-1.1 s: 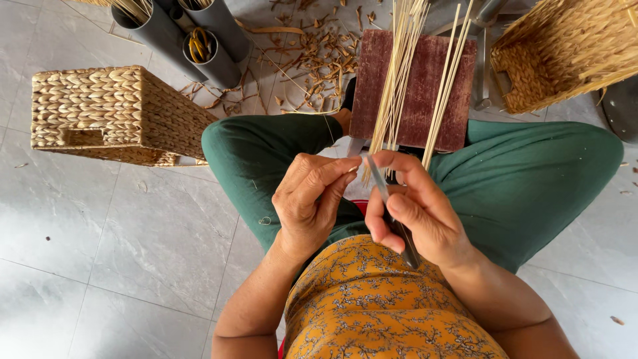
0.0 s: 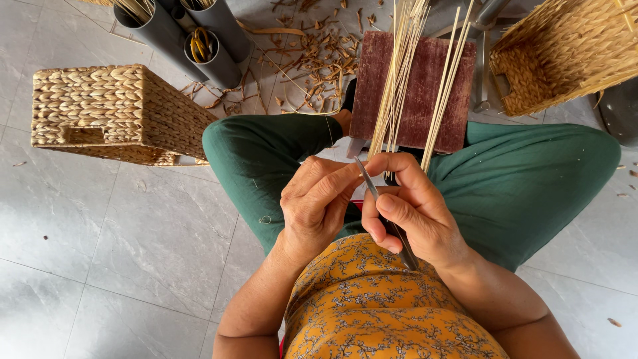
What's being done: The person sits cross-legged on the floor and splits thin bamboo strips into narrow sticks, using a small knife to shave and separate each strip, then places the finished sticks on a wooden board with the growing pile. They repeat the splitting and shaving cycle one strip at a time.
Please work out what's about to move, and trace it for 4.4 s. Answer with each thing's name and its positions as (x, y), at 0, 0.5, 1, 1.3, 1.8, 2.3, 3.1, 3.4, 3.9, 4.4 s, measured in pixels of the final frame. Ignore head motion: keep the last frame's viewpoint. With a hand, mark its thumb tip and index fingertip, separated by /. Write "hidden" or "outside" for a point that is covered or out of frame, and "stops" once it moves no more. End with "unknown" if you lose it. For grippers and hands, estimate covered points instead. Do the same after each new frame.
small black-handled knife: (388, 213) (392, 207) (397, 196) (377, 192) (355, 193) (373, 203) (411, 144) (462, 113) (542, 57) hidden
thin bamboo strip: (359, 175) (371, 175) (381, 168) (359, 162) (325, 141) (265, 92) (392, 143) (439, 129) (523, 53) (490, 119)
narrow split bamboo stick: hidden hidden hidden hidden (319, 136) (245, 112) (298, 129) (381, 136) (433, 31) (438, 59)
left hand: (361, 179)/(361, 164) (366, 180)/(364, 170) (363, 182)/(365, 172) (351, 167)/(336, 140) (317, 108)/(308, 117) (195, 49)/(196, 52) (276, 86)/(270, 72) (402, 143)/(413, 131) (460, 134)/(482, 123) (436, 133)/(434, 129)
right hand: (389, 196)/(367, 170) (394, 190)/(377, 168) (400, 181)/(384, 158) (372, 169)/(362, 157) (340, 174)/(336, 171) (349, 181)/(346, 179) (397, 127)/(389, 135) (449, 95)/(442, 93) (530, 41)/(524, 39) (475, 51)/(472, 55)

